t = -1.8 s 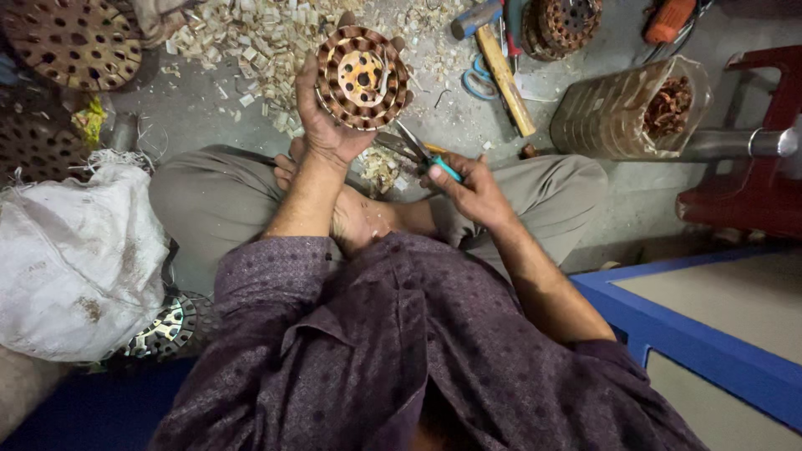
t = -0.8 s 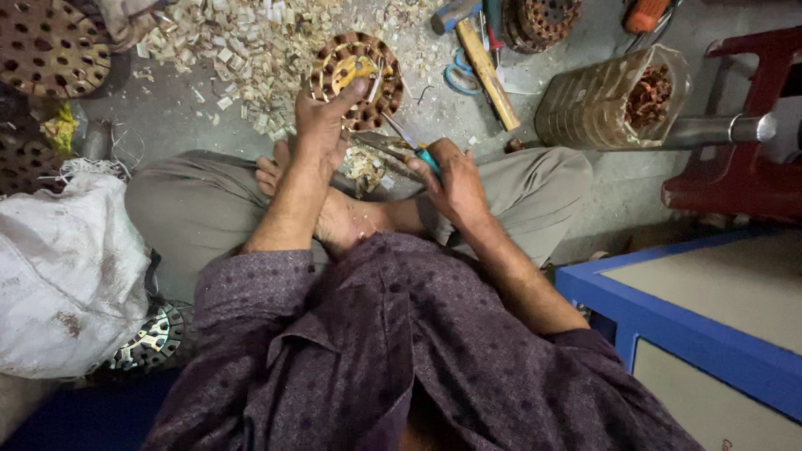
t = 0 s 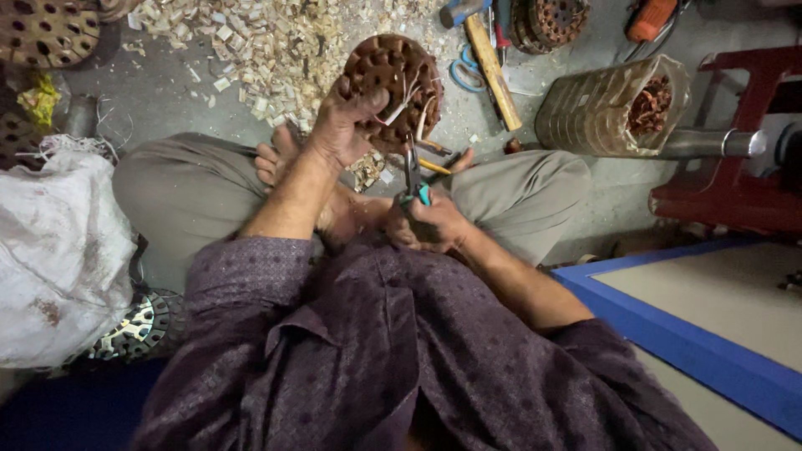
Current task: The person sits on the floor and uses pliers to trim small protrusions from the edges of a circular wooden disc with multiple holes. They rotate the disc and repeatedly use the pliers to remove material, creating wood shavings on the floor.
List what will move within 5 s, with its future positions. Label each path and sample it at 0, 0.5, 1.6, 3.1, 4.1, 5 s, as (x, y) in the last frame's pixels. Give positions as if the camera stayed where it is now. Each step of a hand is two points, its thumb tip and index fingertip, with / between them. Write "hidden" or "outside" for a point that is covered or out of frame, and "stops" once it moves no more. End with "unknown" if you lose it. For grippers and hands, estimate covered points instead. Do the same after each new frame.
round brown slotted disc with holes (fan stator): (391, 91) (374, 84) (376, 92) (393, 106) (366, 61) (370, 68)
teal-handled needle-nose pliers: (415, 183) (417, 165) (417, 155) (406, 189) (625, 129) (428, 141)
left hand: (377, 101)/(385, 64) (372, 92)/(366, 55) (384, 93)/(361, 62) (389, 114)/(389, 74) (361, 76)/(349, 41) (366, 76)/(355, 52)
right hand: (419, 201)/(408, 222) (426, 178)/(400, 172) (410, 171)/(418, 184) (428, 200)/(411, 226) (649, 121)/(618, 112) (422, 158)/(434, 164)

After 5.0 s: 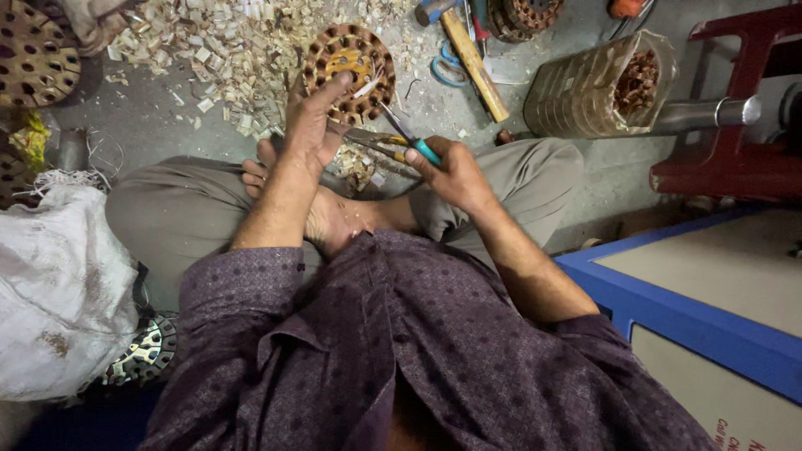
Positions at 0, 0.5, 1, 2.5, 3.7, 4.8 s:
round brown slotted disc with holes (fan stator): (348, 74) (355, 88) (353, 91) (341, 73) (355, 89) (350, 71)
teal-handled needle-nose pliers: (412, 140) (401, 182) (405, 168) (429, 148) (401, 157) (533, 122)
left hand: (343, 82)/(332, 60) (345, 105)/(343, 67) (350, 98)/(341, 62) (337, 83)/(324, 56) (350, 97)/(339, 59) (350, 84)/(331, 49)
right hand: (407, 157)/(421, 163) (420, 176)/(414, 205) (410, 174)/(404, 185) (426, 166)/(422, 169) (412, 164)/(401, 183) (541, 153)/(510, 161)

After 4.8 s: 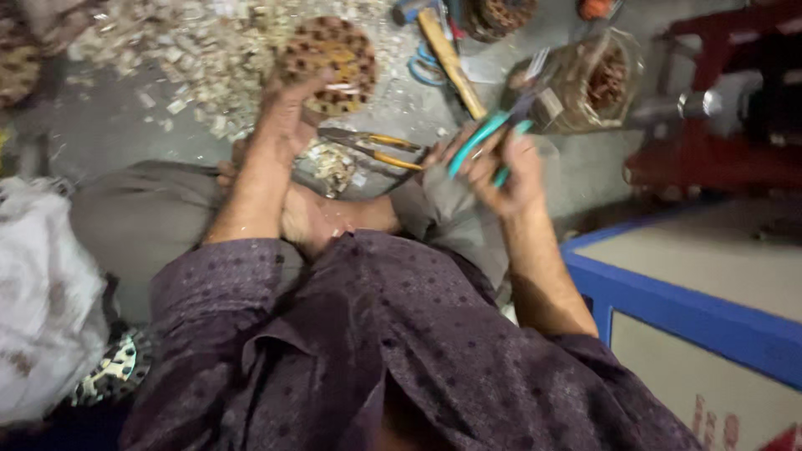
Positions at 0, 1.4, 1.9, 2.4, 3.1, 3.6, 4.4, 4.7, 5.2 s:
round brown slotted disc with holes (fan stator): (328, 66) (338, 84) (353, 101) (341, 94) (330, 80) (336, 84) (359, 108) (368, 107) (338, 90)
teal-handled needle-nose pliers: (511, 118) (390, 166) (387, 172) (430, 173) (417, 154) (395, 150) (386, 188) (413, 233) (533, 118)
left hand: (328, 79)/(309, 44) (334, 93)/(326, 69) (349, 114)/(345, 72) (340, 108)/(330, 66) (331, 92)/(311, 67) (345, 93)/(320, 63) (349, 115)/(336, 73) (360, 115)/(364, 88) (342, 105)/(317, 69)
right hand: (520, 148)/(489, 156) (408, 158)/(407, 191) (412, 159)/(397, 199) (445, 184)/(435, 201) (412, 166)/(412, 181) (392, 164)/(408, 173) (406, 181)/(397, 224) (424, 213)/(410, 232) (537, 125)/(507, 116)

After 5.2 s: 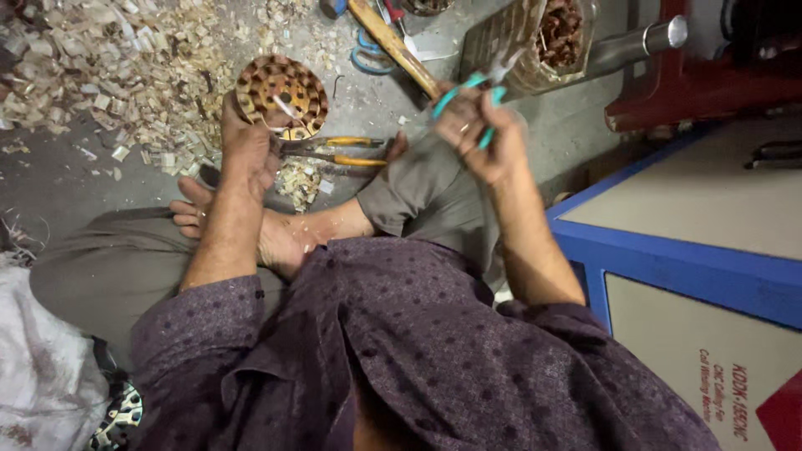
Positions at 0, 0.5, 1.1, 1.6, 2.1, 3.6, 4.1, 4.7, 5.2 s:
round brown slotted disc with holes (fan stator): (282, 98) (270, 94) (279, 98) (284, 108) (311, 126) (274, 91) (277, 88) (261, 85) (251, 85)
teal-handled needle-nose pliers: (486, 85) (355, 148) (362, 146) (355, 172) (372, 194) (344, 153) (333, 153) (425, 152) (417, 111)
left hand: (289, 112)/(256, 80) (275, 99)/(240, 73) (285, 101)/(252, 75) (288, 107)/(266, 74) (305, 129)/(285, 79) (278, 93)/(261, 77) (281, 97)/(270, 78) (258, 88)/(251, 69) (255, 89)/(241, 77)
right hand: (492, 92)/(459, 89) (358, 168)/(362, 159) (364, 165)/(382, 166) (362, 175)/(369, 199) (385, 176)/(394, 222) (343, 166)/(353, 180) (342, 156)/(348, 187) (446, 148)/(420, 160) (426, 118)/(408, 125)

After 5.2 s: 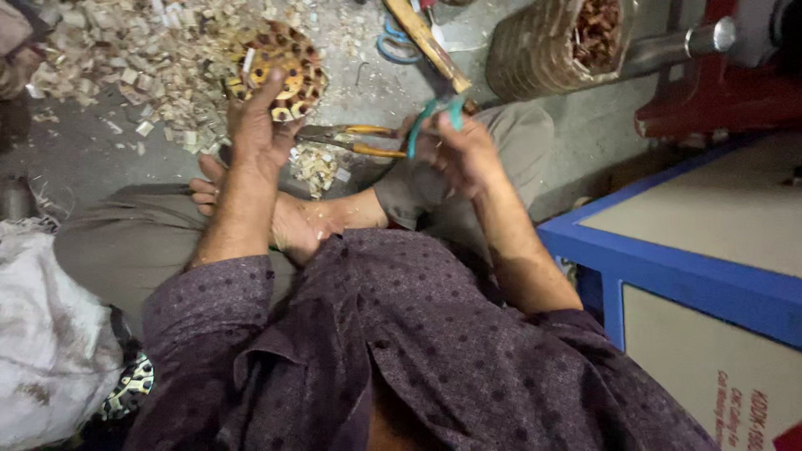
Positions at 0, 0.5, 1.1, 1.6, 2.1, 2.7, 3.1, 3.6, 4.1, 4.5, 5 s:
round brown slotted disc with holes (fan stator): (277, 71) (286, 76) (296, 76) (320, 89) (330, 111) (273, 70) (276, 65) (286, 70) (301, 70) (312, 79) (341, 114)
teal-handled needle-nose pliers: (441, 108) (365, 143) (353, 146) (367, 171) (384, 200) (553, 80) (415, 119) (368, 137) (359, 153) (357, 142) (375, 191)
left hand: (280, 75)/(267, 63) (290, 75)/(272, 65) (292, 77)/(270, 68) (306, 99)/(303, 64) (315, 114)/(314, 70) (282, 66)/(253, 47) (281, 69)/(260, 54) (292, 73)/(273, 63) (302, 80)/(283, 62) (311, 90)/(300, 68) (328, 120)/(328, 86)
right hand: (449, 116)/(430, 121) (365, 161)/(373, 162) (364, 151)/(363, 176) (383, 152)/(390, 201) (391, 184)/(411, 228) (550, 101)/(515, 108) (417, 132)/(403, 140) (366, 154)/(372, 157) (368, 153)/(369, 179) (363, 147)/(374, 179) (392, 174)/(390, 212)

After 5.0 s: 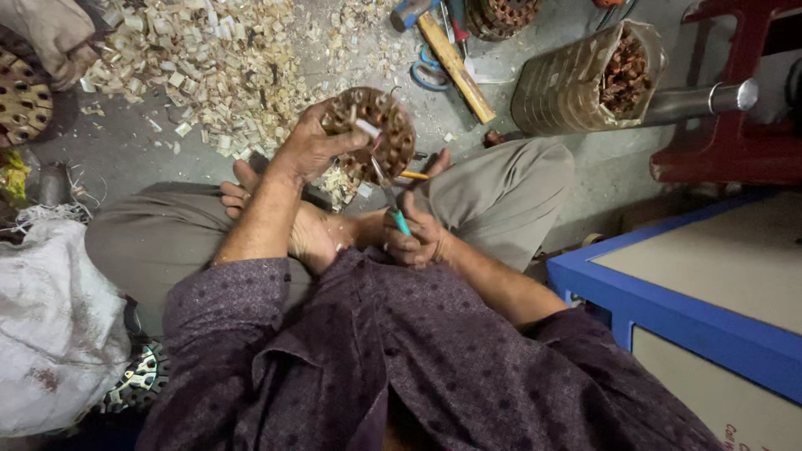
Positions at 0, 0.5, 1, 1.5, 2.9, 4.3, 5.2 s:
round brown slotted disc with holes (fan stator): (368, 133) (360, 126) (318, 94) (306, 88) (347, 112) (317, 97) (331, 102)
teal-handled needle-nose pliers: (393, 208) (426, 244) (568, 106) (379, 161) (399, 245) (385, 157) (375, 181)
left hand: (357, 138)/(357, 106) (355, 137)/(338, 101) (317, 98)/(300, 77) (311, 89)/(299, 74) (334, 121)/(333, 87) (322, 96)/(303, 78) (326, 111)/(326, 85)
right hand: (411, 192)/(407, 228) (431, 199)/(422, 224) (565, 108)/(533, 94) (378, 179)/(387, 185) (416, 190)/(411, 223) (382, 172)/(395, 175) (400, 173)/(401, 212)

